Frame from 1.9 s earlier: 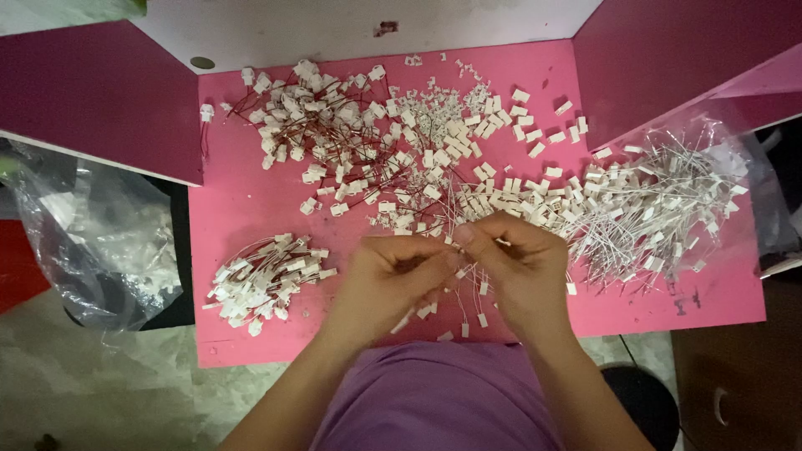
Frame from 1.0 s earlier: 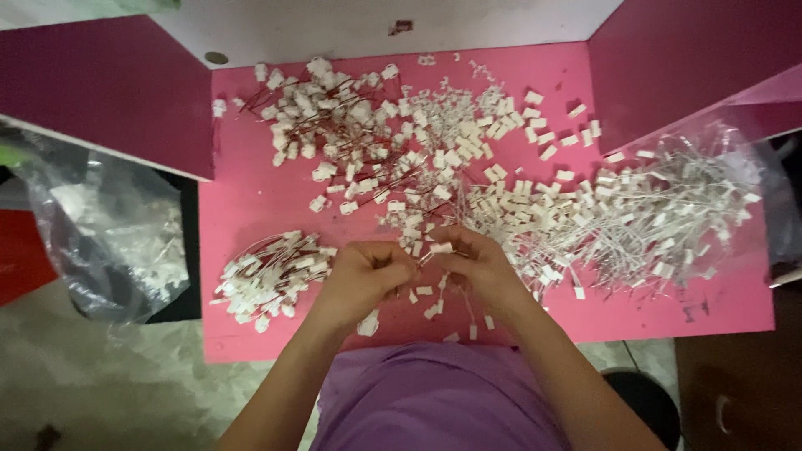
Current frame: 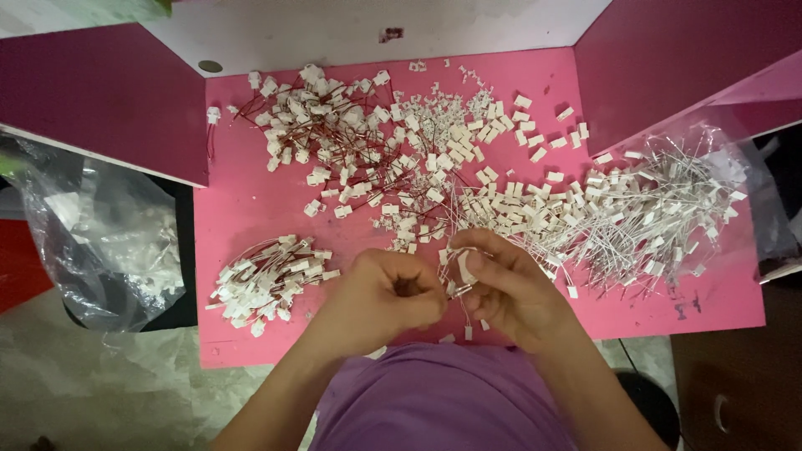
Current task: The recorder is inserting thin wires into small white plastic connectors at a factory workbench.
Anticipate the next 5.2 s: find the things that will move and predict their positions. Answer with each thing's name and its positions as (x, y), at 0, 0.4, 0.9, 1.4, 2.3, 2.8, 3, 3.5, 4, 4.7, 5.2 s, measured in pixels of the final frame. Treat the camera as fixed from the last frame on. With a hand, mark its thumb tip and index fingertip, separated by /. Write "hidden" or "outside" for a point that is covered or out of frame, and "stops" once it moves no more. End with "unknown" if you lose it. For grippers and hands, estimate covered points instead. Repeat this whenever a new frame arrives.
white socket with red wires: (376, 352) (381, 343) (390, 340) (418, 311) (457, 271) (431, 302) (426, 322) hidden hidden hidden (460, 309)
small white connector housing: (467, 267) (460, 269) (445, 260) (445, 259) (511, 248) (476, 264) (461, 267) (464, 264) (470, 250) (465, 249) hidden
left hand: (436, 307)/(433, 311) (432, 288)/(426, 299) (445, 282)/(438, 289) (439, 274)/(434, 281) (386, 236)/(383, 233) (404, 239)/(404, 234) (438, 254)/(445, 239) (452, 257)/(456, 240) (461, 267)/(459, 246) (462, 261)/(462, 242) (454, 294)/(428, 297)
right hand: (474, 258)/(460, 249) (479, 253)/(466, 249) (455, 262)/(445, 256) (463, 257)/(450, 250) (521, 229)/(510, 242) (480, 240)/(468, 249) (462, 243)/(457, 263) (467, 249)/(455, 255) (484, 235)/(483, 239) (475, 235)/(479, 248) (481, 245)/(476, 246)

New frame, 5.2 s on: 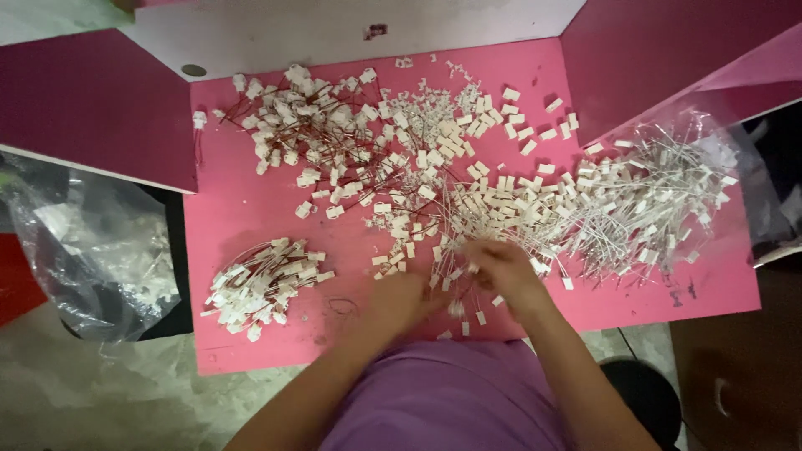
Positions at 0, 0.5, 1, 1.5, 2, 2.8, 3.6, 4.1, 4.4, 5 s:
white socket with red wires: (456, 308) (443, 319) (463, 348) (465, 313) (472, 314) (440, 303) (424, 313) hidden hidden hidden
small white connector housing: hidden hidden hidden hidden (496, 265) (480, 266) (474, 259) (472, 260) (466, 261) (459, 264)
white plug with white wires: hidden (433, 254) (435, 273) (416, 313) (390, 342) (382, 352) (369, 359) (382, 344) (376, 346) (378, 360)
left hand: (450, 293)/(425, 297) (411, 279)/(410, 292) (433, 253)/(437, 252) (437, 238)/(439, 241) (453, 270)/(457, 277) (450, 266)/(444, 269) (448, 283)/(440, 286) (451, 271)/(455, 283) (448, 274)/(452, 283) (445, 275)/(442, 280)
right hand: (475, 244)/(471, 245) (459, 263)/(459, 257) (440, 280)/(435, 290) (472, 255)/(460, 238) (487, 237)/(475, 230) (475, 242)/(470, 245) (477, 234)/(467, 234) (474, 236)/(465, 233) (470, 237)/(464, 236) (453, 244)/(451, 241)

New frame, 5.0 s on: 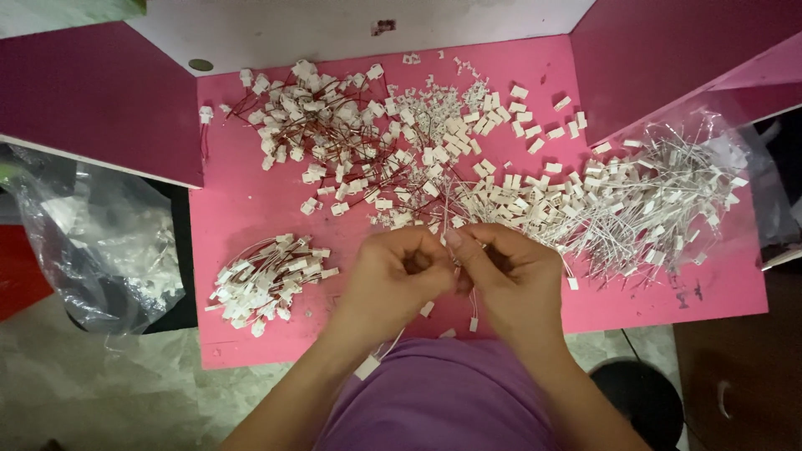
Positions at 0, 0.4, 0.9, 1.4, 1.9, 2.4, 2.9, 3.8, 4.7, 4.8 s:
white plug with white wires: (378, 356) (372, 340) (451, 278) (340, 275) (355, 254) (363, 266) hidden hidden hidden (427, 267)
left hand: (447, 270)/(444, 276) (441, 264)/(445, 278) (450, 256)/(447, 253) (450, 267)/(444, 260) (449, 266)/(440, 259) (454, 264)/(444, 252) (450, 270)/(441, 256) (436, 256)/(438, 246) (420, 248)/(425, 240) (376, 217)/(375, 216)
right hand: (455, 239)/(453, 236) (460, 238)/(451, 241) (460, 238)/(455, 238) (472, 225)/(464, 230) (471, 224)/(463, 229) (463, 229)/(451, 235) (469, 230)/(459, 235) (460, 242)/(450, 236) (464, 244)/(451, 244) (479, 241)/(467, 242)

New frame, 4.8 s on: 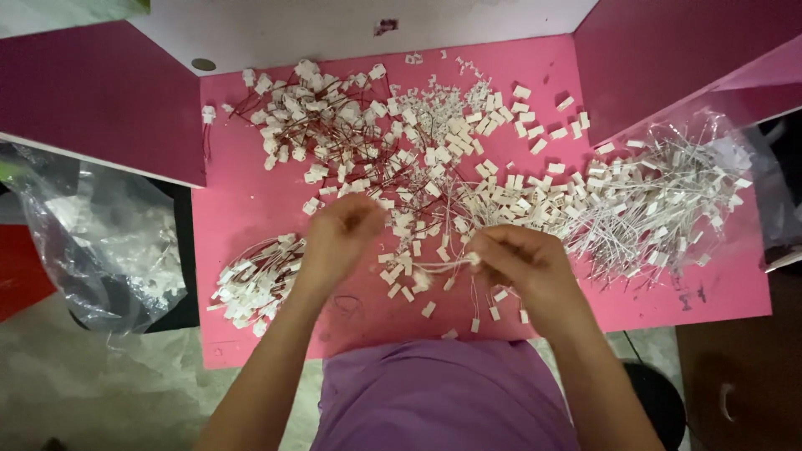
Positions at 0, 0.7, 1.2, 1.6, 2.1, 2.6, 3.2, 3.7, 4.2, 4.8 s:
small white connector housing: (472, 258) (455, 256) (444, 254) (449, 258) (449, 252) (449, 245) (449, 248) hidden hidden hidden
left hand: (381, 217)/(380, 215) (414, 235)/(423, 225) (429, 244)/(431, 238) (437, 252)/(438, 238) (435, 259)/(440, 238) (435, 253)/(435, 236) (443, 260)/(443, 239) (264, 241)/(259, 236) (400, 262)/(400, 257) (411, 228)/(411, 228)
right hand: (484, 241)/(472, 242) (423, 261)/(422, 269) (454, 242)/(443, 245) (461, 243)/(447, 244) (453, 244)/(447, 236) (469, 233)/(462, 238) (464, 237)/(460, 241) (475, 245)/(472, 237) (462, 273)/(465, 282) (430, 252)/(429, 246)

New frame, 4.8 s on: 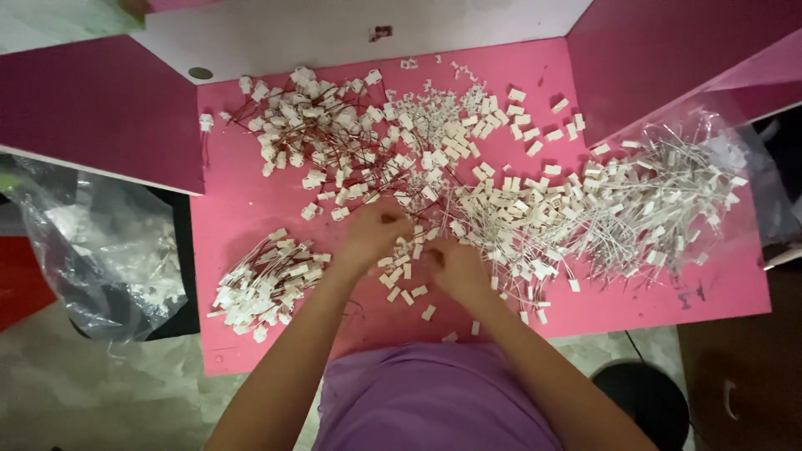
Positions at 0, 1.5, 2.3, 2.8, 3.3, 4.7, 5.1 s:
white socket with red wires: hidden hidden (445, 249) (444, 242) (437, 257) (441, 268) (446, 269)
small white connector housing: hidden hidden hidden hidden (466, 240) (470, 257) (470, 255)
left hand: (408, 232)/(408, 232) (419, 229)/(427, 226) (442, 252)/(443, 250) (430, 249)/(437, 249) (422, 267)/(420, 272) (430, 278)/(417, 284) (432, 283)/(424, 285)
right hand: (428, 255)/(427, 249) (418, 265)/(414, 259) (461, 230)/(451, 224) (462, 224)/(449, 226) (471, 242)/(452, 224) (479, 225)/(463, 251) (480, 221)/(467, 247)

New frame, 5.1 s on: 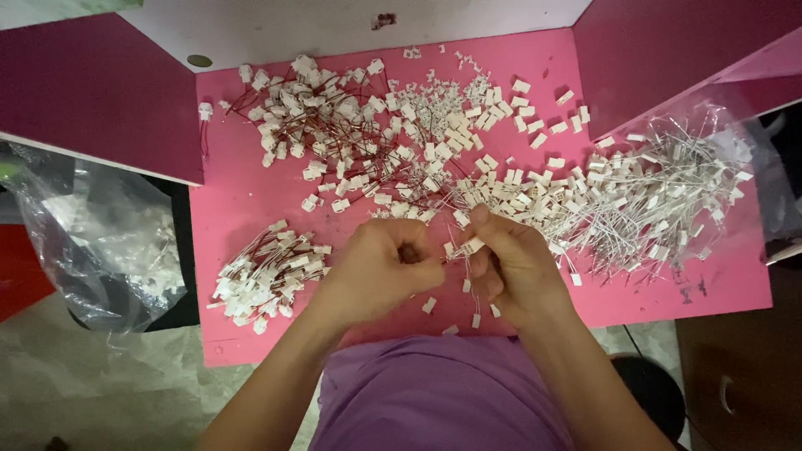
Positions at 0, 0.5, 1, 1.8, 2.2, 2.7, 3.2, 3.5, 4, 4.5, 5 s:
white socket with red wires: (449, 259) (445, 257) (438, 252) hidden hidden hidden (432, 254) (414, 268) (413, 285) (402, 298) hidden
small white connector housing: (474, 246) (471, 247) (459, 242) (446, 247) (450, 250) (449, 245) (470, 240) (455, 251) (451, 262) (456, 262) (453, 237)
left hand: (435, 273)/(426, 275) (433, 265)/(424, 269) (428, 258)/(417, 263) (435, 256)/(424, 256) (432, 257)/(430, 261) (430, 249)/(428, 255) (404, 234)/(384, 239) (390, 239)/(386, 241) (399, 242)/(396, 234) (441, 252)/(447, 230) (438, 251)/(443, 228)
right hand: (484, 211)/(470, 238) (479, 214)/(473, 236) (482, 225)/(465, 234) (459, 228)/(445, 244) (462, 229)/(448, 251) (460, 224)/(446, 251) (474, 216)/(473, 242) (454, 232)/(454, 241) (447, 245)/(444, 251) (455, 240)/(441, 241) (472, 225)/(464, 223)

